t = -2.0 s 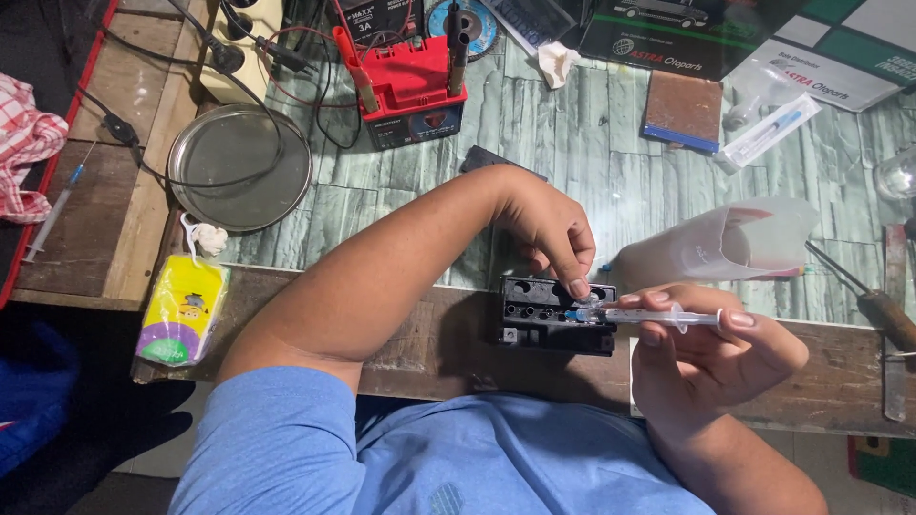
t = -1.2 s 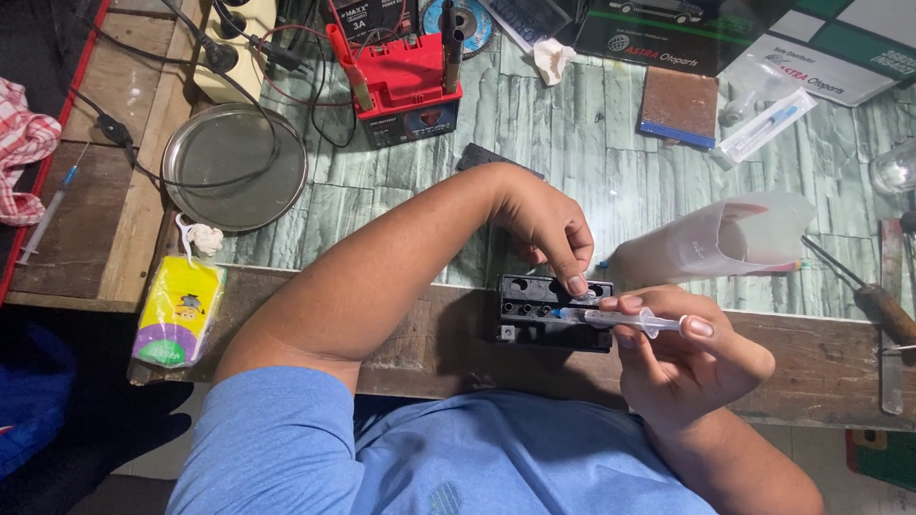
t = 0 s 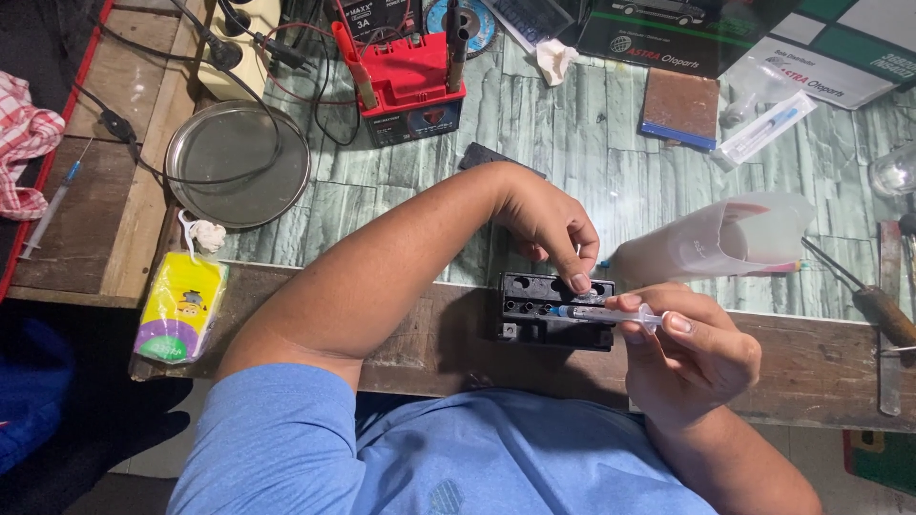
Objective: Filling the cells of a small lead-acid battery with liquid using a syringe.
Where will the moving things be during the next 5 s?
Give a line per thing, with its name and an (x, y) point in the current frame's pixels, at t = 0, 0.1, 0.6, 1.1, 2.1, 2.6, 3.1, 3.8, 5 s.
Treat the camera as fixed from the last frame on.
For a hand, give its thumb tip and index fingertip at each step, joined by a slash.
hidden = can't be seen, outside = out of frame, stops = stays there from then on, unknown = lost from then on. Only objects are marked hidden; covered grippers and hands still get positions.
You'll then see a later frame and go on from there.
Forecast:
clear plastic syringe with blue needle hub: (607, 315) (606, 314) (684, 338) (851, 249) (751, 206) (742, 211) (746, 205) stops
left hand: (586, 289)/(573, 278) (586, 289)/(573, 279) (580, 288)/(575, 274) (629, 229)/(618, 194) (756, 209)/(780, 188) (757, 202)/(771, 177) (759, 208)/(775, 185) (762, 200)/(785, 187) (770, 197)/(789, 188)
right hand: (634, 323)/(676, 328) (634, 323)/(675, 329) (730, 342)/(774, 355) (878, 257)/outside (742, 216)/(809, 171) (760, 220)/(804, 168) (740, 217)/(805, 167) (735, 223)/(782, 191) (736, 222)/(781, 213)

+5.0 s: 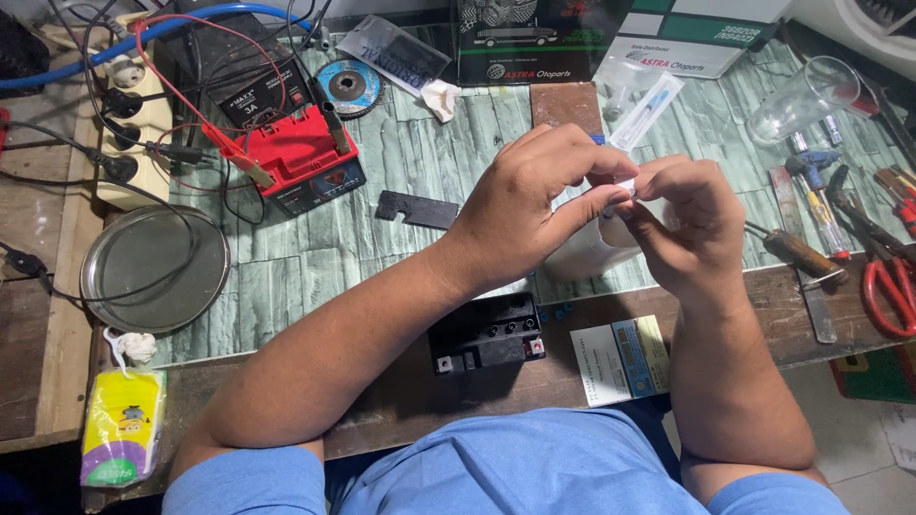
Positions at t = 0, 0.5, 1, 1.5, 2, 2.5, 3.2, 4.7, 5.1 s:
clear plastic syringe with blue needle hub: (620, 196) (620, 196) (620, 195) (619, 196) (669, 181) (717, 179) (716, 222) (554, 320) (553, 325)
left hand: (621, 190)/(635, 178) (619, 190)/(632, 176) (623, 188)/(632, 176) (623, 188)/(632, 176) (578, 214)/(577, 194) (522, 307)/(485, 273) (518, 304)/(490, 266) stops
right hand: (623, 210)/(654, 195) (622, 210)/(650, 195) (620, 210)/(650, 196) (620, 209)/(651, 196) (667, 194)/(715, 175) (732, 180)/(794, 154) (756, 219)/(753, 211) (567, 326)/(622, 318) (567, 327)/(621, 327)

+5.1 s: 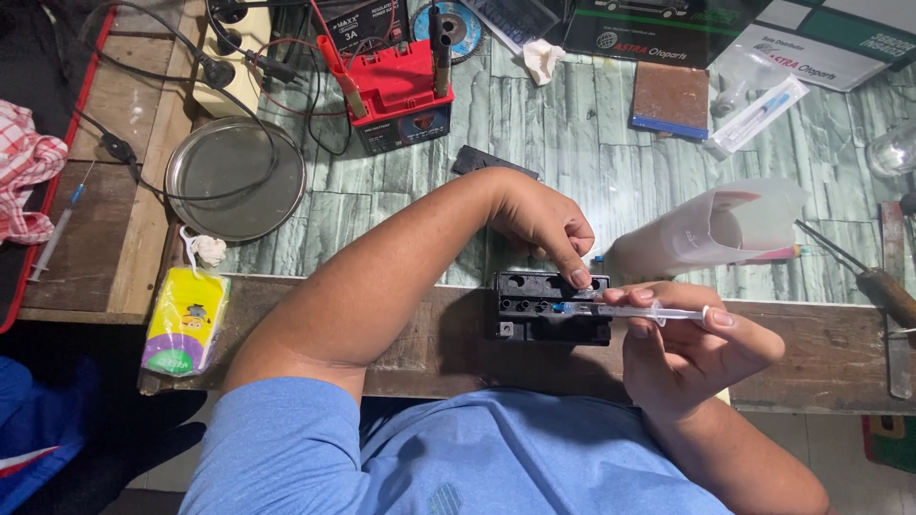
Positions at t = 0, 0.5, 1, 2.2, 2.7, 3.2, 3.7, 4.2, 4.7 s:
clear plastic syringe with blue needle hub: (630, 310) (630, 310) (626, 310) (622, 310) (619, 311) (617, 312) (615, 313) (616, 313) (682, 311)
right hand: (644, 317)/(711, 327) (643, 314)/(712, 324) (641, 318)/(708, 326) (641, 319)/(703, 326) (641, 318)/(699, 326) (642, 321)/(695, 328) (643, 320)/(689, 329) (645, 322)/(692, 329) (709, 315)/(779, 330)

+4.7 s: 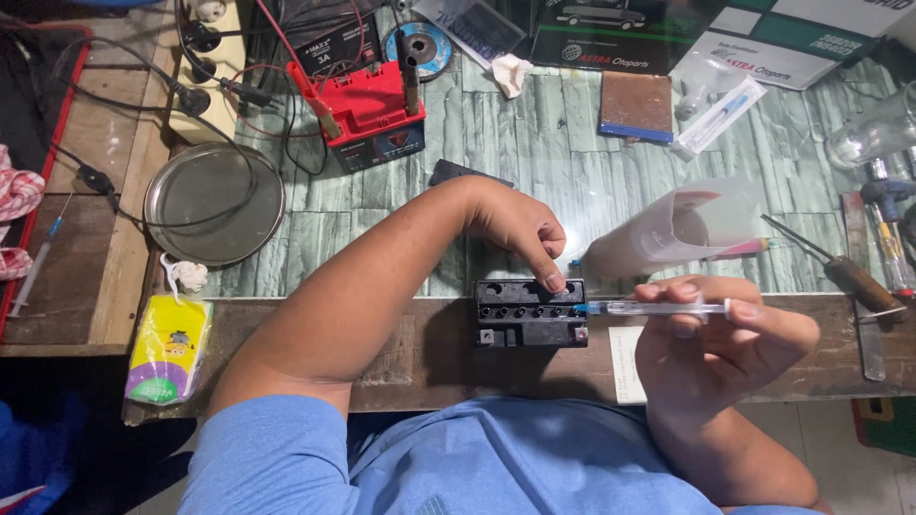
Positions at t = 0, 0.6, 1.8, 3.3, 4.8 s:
clear plastic syringe with blue needle hub: (653, 308) (732, 214) (696, 198) (690, 199) (764, 175)
left hand: (561, 289)/(536, 243) (620, 200)/(583, 183) (696, 203)/(706, 185) (703, 195)/(705, 185) (591, 285)/(549, 238)
right hand: (678, 310)/(743, 321) (732, 232)/(765, 208) (671, 222)/(709, 184) (678, 219)/(710, 194) (753, 175)/(864, 133)

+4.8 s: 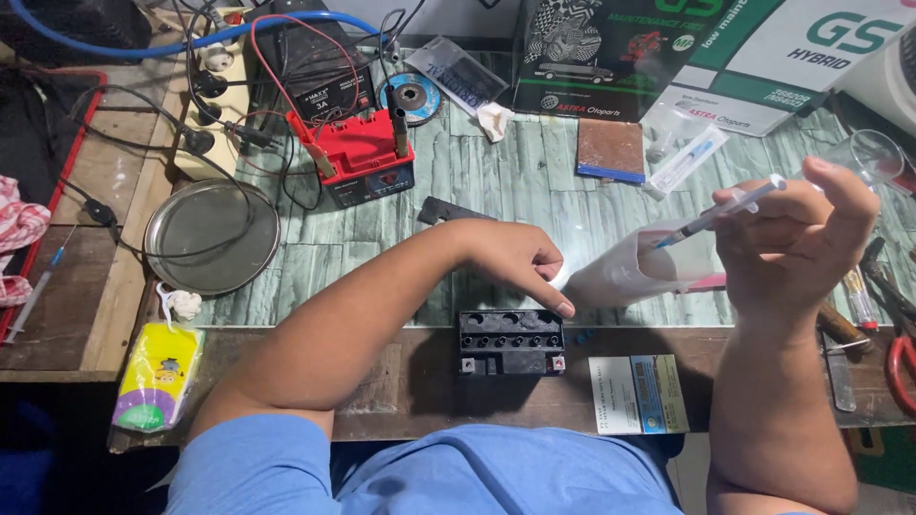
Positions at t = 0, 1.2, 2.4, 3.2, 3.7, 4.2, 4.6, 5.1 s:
clear plastic syringe with blue needle hub: (720, 213) (642, 316) (568, 330) (561, 333) stops
left hand: (568, 314)/(529, 269) (546, 309)/(521, 265) stops
right hand: (711, 213)/(800, 178) (657, 312)/(729, 307) (578, 337)/(634, 332) (573, 340)/(625, 340) (573, 340)/(624, 341) (573, 340)/(621, 340) (578, 339)/(628, 338) (581, 338)/(625, 340)

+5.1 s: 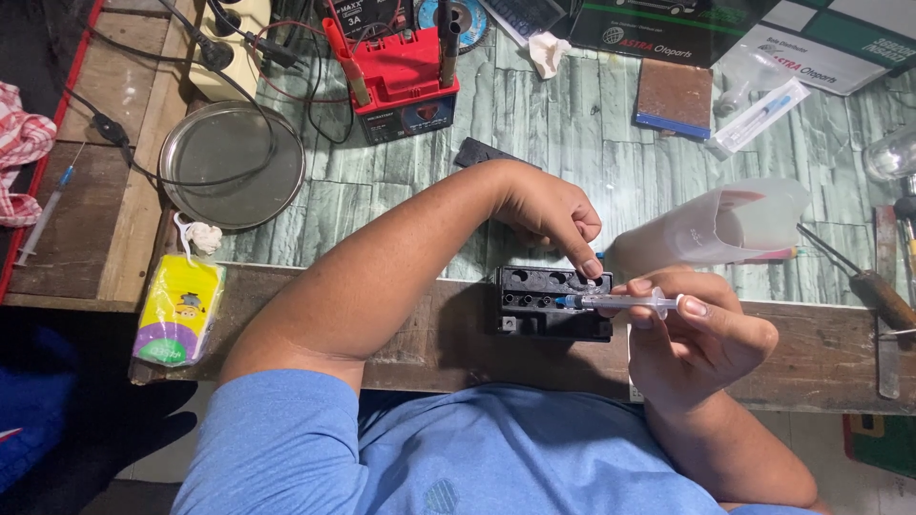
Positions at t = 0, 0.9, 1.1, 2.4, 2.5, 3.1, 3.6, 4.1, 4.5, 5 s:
clear plastic syringe with blue needle hub: (620, 302) (637, 301) (702, 309) (742, 203) (741, 202) (734, 204) (733, 207) (729, 214) (733, 216) (740, 215)
left hand: (596, 276)/(571, 228) (598, 276)/(572, 227) (595, 276)/(567, 226) (738, 212)/(758, 186) (742, 216)/(753, 186) (726, 215)/(762, 189) (730, 221)/(768, 183) (723, 223)/(778, 178) (728, 225)/(788, 185) (746, 218)/(784, 181)
right hand: (641, 308)/(698, 315) (665, 309)/(720, 317) (743, 309)/(803, 319) (723, 215)/(769, 171) (716, 220)/(776, 170) (714, 221)/(773, 174) (715, 222)/(773, 172) (719, 223)/(768, 178) stops

